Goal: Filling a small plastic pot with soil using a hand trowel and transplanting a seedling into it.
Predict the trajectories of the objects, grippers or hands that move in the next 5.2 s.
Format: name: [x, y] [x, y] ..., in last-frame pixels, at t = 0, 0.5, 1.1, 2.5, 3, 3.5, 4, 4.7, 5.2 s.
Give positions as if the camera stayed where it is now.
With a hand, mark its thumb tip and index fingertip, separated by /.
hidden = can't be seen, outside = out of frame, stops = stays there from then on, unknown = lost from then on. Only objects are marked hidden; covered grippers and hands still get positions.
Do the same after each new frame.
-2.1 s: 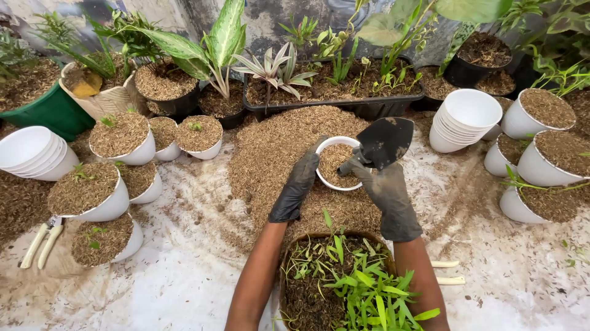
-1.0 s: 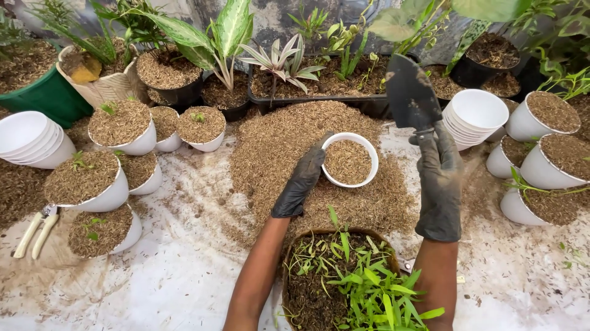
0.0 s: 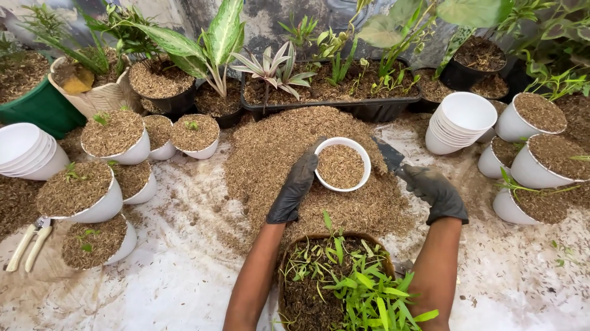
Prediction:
black hand trowel: [395, 161] [377, 152] [391, 161] [394, 160] [402, 146] [404, 128] [374, 154] [367, 166] [366, 169]
right hand: [409, 163]/[405, 174] [389, 161]/[393, 161] [397, 167]/[398, 167] [398, 164]/[402, 167] [415, 154]/[412, 160] [413, 145]/[420, 136] [393, 169]/[396, 159] [394, 179]/[399, 172] [388, 184]/[396, 180]

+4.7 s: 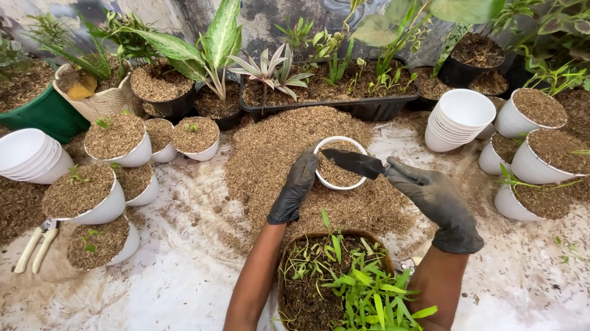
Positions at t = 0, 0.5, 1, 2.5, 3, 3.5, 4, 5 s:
black hand trowel: [363, 165] [363, 169] [379, 156] [415, 100] [389, 122] [407, 155] [381, 155] [408, 156]
right hand: [390, 177]/[395, 171] [384, 183]/[393, 179] [398, 169]/[406, 163] [424, 145]/[424, 127] [369, 153]/[387, 134] [362, 145]/[375, 136] [339, 158]/[347, 145] [365, 164]/[368, 155]

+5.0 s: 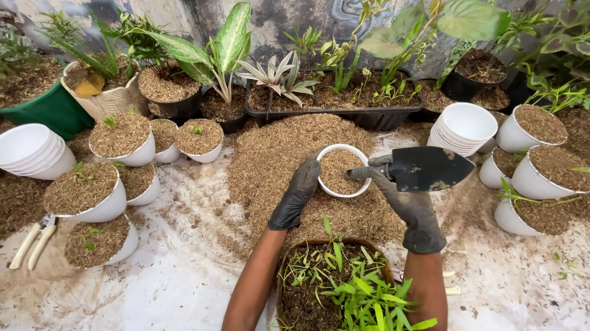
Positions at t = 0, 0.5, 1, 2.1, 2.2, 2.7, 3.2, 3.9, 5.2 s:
black hand trowel: [413, 169] [407, 172] [408, 173] [398, 171] [396, 171] [401, 170] [403, 168] [397, 170] [398, 170]
right hand: [370, 175]/[373, 166] [352, 176]/[354, 167] [364, 182]/[368, 169] [352, 173]/[357, 163] [361, 172]/[363, 156] [361, 173]/[366, 169] [358, 171]/[365, 169] [355, 169]/[361, 163] [353, 173]/[357, 168]

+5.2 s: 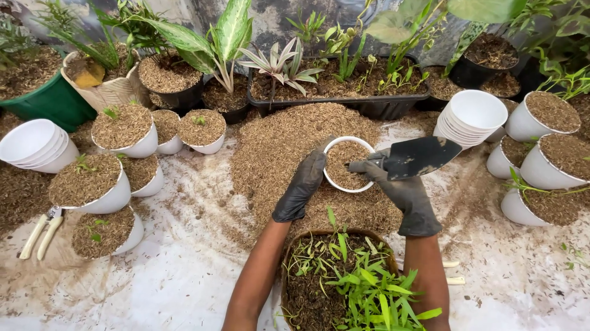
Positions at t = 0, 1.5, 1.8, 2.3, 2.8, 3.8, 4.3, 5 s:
black hand trowel: [407, 160] [416, 170] [411, 170] [413, 197] stops
left hand: [331, 153]/[337, 147] [340, 192]/[348, 171] [346, 196]/[340, 172] [344, 199]/[336, 168] [344, 196]/[334, 169] stops
right hand: [358, 164]/[363, 159] [403, 178]/[411, 185] [397, 163]/[403, 163] [361, 155]/[358, 144] [354, 151]/[348, 141] [374, 259]/[373, 251] [366, 252]/[358, 244] [367, 289]/[360, 276]

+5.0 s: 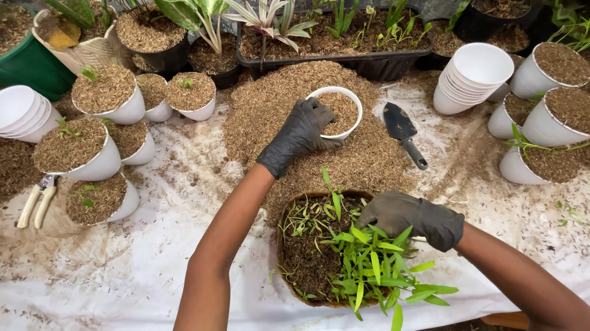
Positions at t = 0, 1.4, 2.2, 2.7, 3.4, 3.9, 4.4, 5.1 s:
tiny seedling sprout: hidden hidden hidden hidden [345, 216] [356, 183] [349, 109] [333, 105]
left hand: [341, 148]/[330, 124] [339, 149]/[331, 121] [336, 149]/[327, 122] [337, 149]/[327, 123] [337, 149]/[328, 123] [338, 148]/[328, 123] [343, 146]/[332, 118] [330, 122]/[328, 114]
right hand: [360, 237]/[354, 227] [426, 276]/[362, 270] [346, 218]/[341, 216] [340, 237]/[333, 230] [335, 220]/[336, 212] [365, 190]/[362, 185] [351, 116]/[356, 117] [333, 118]/[339, 110]

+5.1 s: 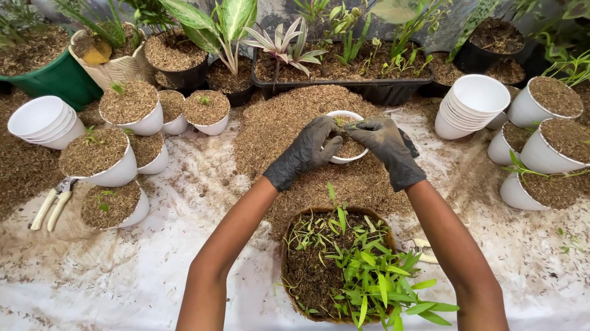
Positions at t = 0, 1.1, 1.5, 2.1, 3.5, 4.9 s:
tiny seedling sprout: [345, 126] [361, 194] hidden hidden hidden hidden
seedling with long narrow leaves: [338, 209] [338, 209] [338, 209] [338, 212] [346, 206] [381, 105]
left hand: [341, 141]/[340, 134] [341, 142]/[344, 141] [346, 148]/[340, 149] [346, 147]/[337, 150] [346, 146]/[337, 151] [347, 166]/[344, 141]
right hand: [344, 138]/[350, 131] [368, 195]/[369, 192] [365, 253]/[362, 236] [341, 210]/[335, 203] [331, 220]/[332, 205] [362, 125]/[371, 116]

